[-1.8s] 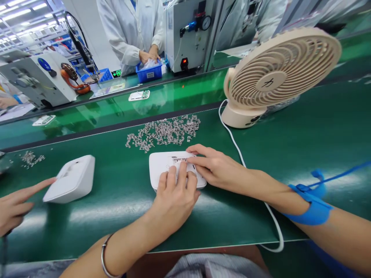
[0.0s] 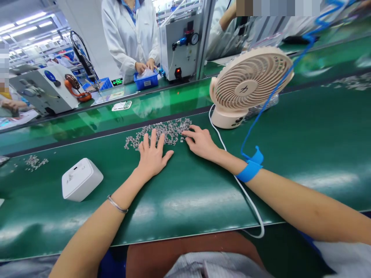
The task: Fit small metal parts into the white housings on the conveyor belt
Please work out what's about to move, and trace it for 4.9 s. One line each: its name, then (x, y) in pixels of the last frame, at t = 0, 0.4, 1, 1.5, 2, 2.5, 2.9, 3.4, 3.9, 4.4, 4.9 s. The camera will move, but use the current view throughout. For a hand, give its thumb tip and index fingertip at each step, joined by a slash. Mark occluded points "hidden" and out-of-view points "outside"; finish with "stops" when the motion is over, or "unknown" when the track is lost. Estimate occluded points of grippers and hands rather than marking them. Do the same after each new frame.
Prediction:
left hand: (170, 151)/(162, 135) (182, 140)/(181, 135) (178, 139)/(175, 130) (181, 140)/(177, 132) (181, 140)/(177, 132) (180, 140)/(177, 133) (179, 140)/(176, 131) stops
right hand: (187, 138)/(180, 134) (186, 136)/(181, 137) (189, 138)/(185, 140) (191, 136)/(189, 139) (192, 134)/(195, 139) (191, 138)/(189, 139) (193, 138)/(187, 139) (195, 134)/(191, 133) (186, 127)/(184, 128) (175, 122)/(171, 123) (179, 119)/(176, 122)

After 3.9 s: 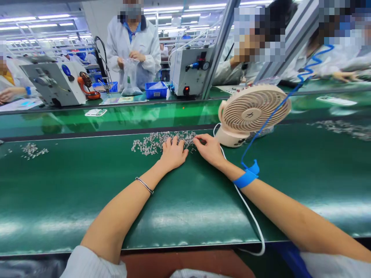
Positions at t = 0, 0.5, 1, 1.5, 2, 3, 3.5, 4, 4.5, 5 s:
left hand: (187, 150)/(183, 142) (187, 150)/(181, 142) (186, 148)/(182, 140) (185, 147)/(183, 146) (186, 150)/(184, 148) (187, 153)/(187, 155) (186, 149)/(185, 152) (184, 146)/(182, 148) (186, 150)/(185, 149) (188, 147)/(188, 147)
right hand: (194, 138)/(191, 139) (182, 132)/(177, 133) (187, 130)/(184, 132) (191, 147)/(187, 149) (193, 146)/(189, 150) (195, 145)/(195, 148) (195, 145)/(195, 149) (194, 145)/(193, 148) (190, 147)/(188, 149) (189, 146)/(188, 147)

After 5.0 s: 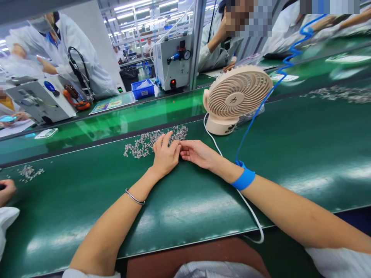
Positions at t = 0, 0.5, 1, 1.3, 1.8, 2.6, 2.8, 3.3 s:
right hand: (178, 144)/(177, 145) (180, 144)/(180, 145) (184, 147)/(185, 147) (183, 148)/(183, 150) (180, 148)/(178, 148) (180, 148)/(173, 142) (180, 147)/(173, 146) (180, 146)/(179, 148)

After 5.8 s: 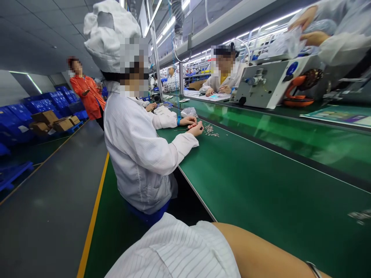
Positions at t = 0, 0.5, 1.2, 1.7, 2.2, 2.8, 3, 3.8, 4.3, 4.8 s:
left hand: (214, 114)/(218, 119) (202, 109)/(204, 116) unknown

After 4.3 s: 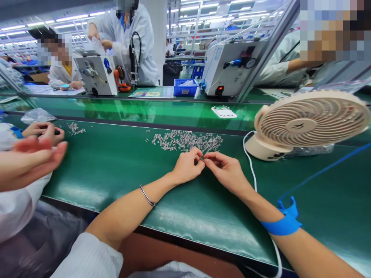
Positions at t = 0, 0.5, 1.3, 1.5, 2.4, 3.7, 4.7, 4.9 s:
left hand: (199, 161)/(202, 158) (202, 158)/(206, 160) (203, 158)/(207, 157) (203, 159)/(206, 162) (197, 158)/(197, 162) (202, 156)/(199, 161) (204, 157)/(207, 162) (206, 160)/(211, 164)
right hand: (203, 160)/(201, 159) (207, 153)/(206, 155) (209, 152)/(208, 156) (207, 153)/(205, 156) (205, 160)/(202, 165) (206, 160)/(204, 162) (208, 160)/(211, 168) (212, 158)/(213, 165)

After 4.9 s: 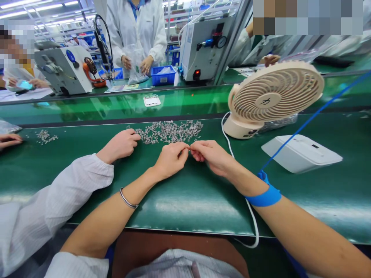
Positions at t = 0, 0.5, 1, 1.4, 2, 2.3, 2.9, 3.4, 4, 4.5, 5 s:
small metal part: (190, 148) (185, 152) (187, 150) (187, 148) (189, 147) (189, 146) (187, 150) (187, 150) (183, 158) (197, 140) (206, 148)
left hand: (187, 150)/(192, 154) (182, 147)/(185, 150) (184, 147)/(188, 154) (186, 147)/(188, 151) (182, 145)/(182, 150) (180, 146)/(178, 152) (186, 149)/(183, 153) (183, 150)/(179, 154) (183, 156)/(178, 160) (176, 144)/(176, 148) (182, 150)/(183, 145)
right hand: (192, 148)/(194, 154) (182, 154)/(186, 155) (186, 150)/(187, 148) (189, 146)/(188, 145) (190, 145)/(189, 145) (191, 146)/(187, 146) (188, 148)/(188, 147) (190, 149)/(190, 151) (188, 156)/(183, 162) (201, 140)/(199, 141) (206, 136)/(203, 139)

